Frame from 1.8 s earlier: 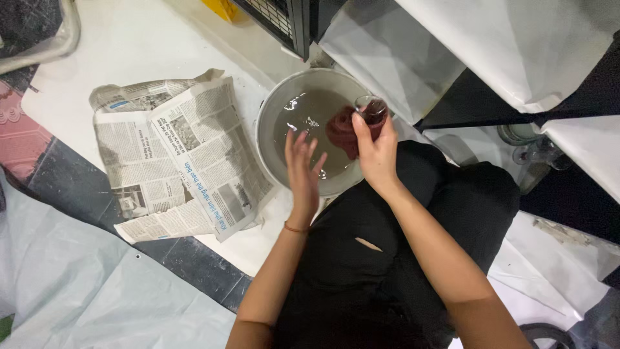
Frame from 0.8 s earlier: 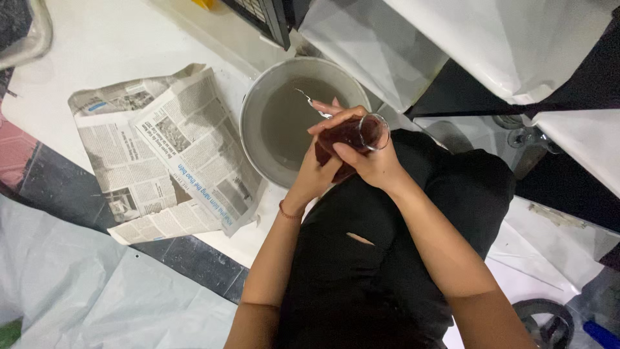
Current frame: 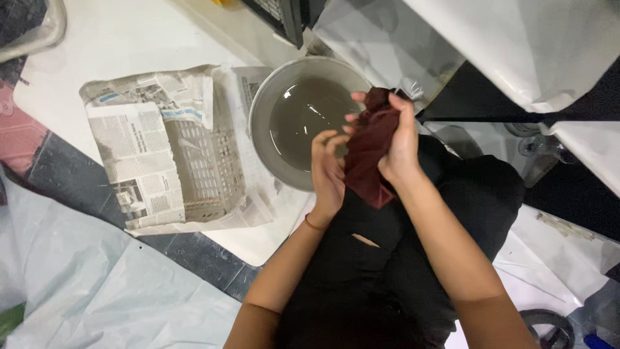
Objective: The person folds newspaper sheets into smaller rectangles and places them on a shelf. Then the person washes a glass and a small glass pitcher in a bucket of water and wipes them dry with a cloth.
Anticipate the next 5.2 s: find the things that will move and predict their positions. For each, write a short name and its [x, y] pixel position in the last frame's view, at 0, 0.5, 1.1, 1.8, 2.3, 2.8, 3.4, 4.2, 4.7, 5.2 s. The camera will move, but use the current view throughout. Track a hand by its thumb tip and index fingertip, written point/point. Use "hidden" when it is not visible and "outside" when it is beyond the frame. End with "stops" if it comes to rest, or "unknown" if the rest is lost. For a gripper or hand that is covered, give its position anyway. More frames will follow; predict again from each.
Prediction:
small clear glass: [399, 103] [345, 130] [326, 147] [320, 156] [314, 159] [306, 165] [301, 167] [278, 169] [272, 175] [281, 179]
dark red cloth: [371, 147] [341, 167] [324, 176] [320, 182] [316, 186] [311, 190] [308, 190] [284, 192] [284, 196] [295, 199]
large newspaper sheet with blue headline: [252, 145] [252, 145] [223, 153] [191, 155] [181, 162] [184, 163] [205, 158] [175, 165] stops
folded newspaper sheet with photo: hidden hidden [131, 250] [131, 250] [131, 250] [131, 250] [131, 250] [131, 250] [139, 251] [137, 279]
left hand: [319, 143]/[334, 130] [274, 165]/[266, 151] [255, 175]/[246, 169] [189, 190]/[184, 177] [214, 188]/[210, 178] [231, 186]/[208, 177] [247, 213]/[229, 195] [223, 221]/[214, 242] [236, 213]/[230, 233] [247, 248]/[243, 251]
right hand: [397, 96]/[366, 96] [337, 135]/[324, 139] [314, 151]/[308, 154] [309, 159]/[311, 156] [303, 164]/[305, 157] [296, 176]/[298, 164] [293, 178]/[296, 168] [270, 185]/[271, 172] [265, 187]/[268, 178] [278, 192]/[275, 180]

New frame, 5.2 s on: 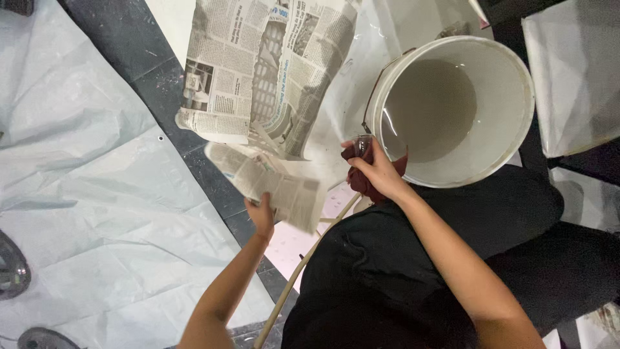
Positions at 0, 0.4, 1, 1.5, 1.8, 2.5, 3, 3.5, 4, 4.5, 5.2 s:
small clear glass: [363, 149] [319, 169] [321, 183] [301, 175] [305, 178] [338, 159] [357, 165] [318, 143] [332, 146] [329, 148] [325, 150]
dark red cloth: [366, 176] [334, 191] [335, 202] [311, 194] [315, 195] [349, 185] [365, 187] [323, 166] [334, 172] stops
folded newspaper sheet with photo: [268, 184] [284, 186] [263, 186] [266, 182] [290, 185] [317, 156] [312, 156] [214, 118] [208, 90] [222, 53] [206, 52]
left hand: [268, 193]/[259, 193] [277, 229]/[267, 210] [264, 220]/[248, 200] [257, 219]/[263, 205] [275, 218]/[281, 199] [268, 174]/[300, 171] [294, 178]/[303, 170] [203, 162]/[190, 157] [234, 136]/[187, 128] [205, 109]/[179, 63] [160, 70]/[118, 34]
right hand: [354, 161]/[355, 147] [319, 189]/[310, 168] [315, 207]/[313, 180] [293, 198]/[291, 162] [297, 197]/[296, 156] [330, 183]/[328, 156] [351, 198]/[338, 162] [304, 160]/[315, 123] [319, 159]/[327, 141] [319, 163]/[333, 139] [316, 167]/[328, 146]

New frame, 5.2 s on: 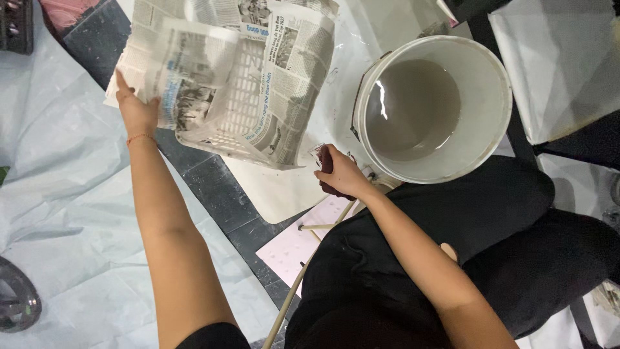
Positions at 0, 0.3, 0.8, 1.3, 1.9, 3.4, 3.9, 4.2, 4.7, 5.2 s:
small clear glass: [323, 158] [323, 159] [389, 141] [406, 142] [419, 140] [472, 85] [483, 88] [469, 101] [465, 88] [545, 116]
dark red cloth: [331, 177] [332, 178] [367, 166] [398, 185] [434, 152] [492, 107] [503, 111] [510, 113] [576, 97] [585, 119]
folded newspaper sheet with photo: [196, 78] [215, 50] stops
left hand: [160, 96]/[119, 67] [181, 122]/[140, 112] [357, 173]/[356, 156] [423, 150]/[427, 136] [429, 130]/[416, 122] [480, 57]/[484, 75] [464, 56]/[476, 73] [427, 78]/[456, 95] [480, 85]/[471, 62] [540, 114]/[561, 85]
right hand: [315, 176]/[325, 154] [316, 176]/[326, 153] [372, 139]/[378, 135] [397, 151]/[412, 123] [429, 149]/[448, 138] [531, 76]/[494, 92] [542, 60]/[509, 77] [544, 71]/[515, 85] outside [589, 121]/[599, 103]

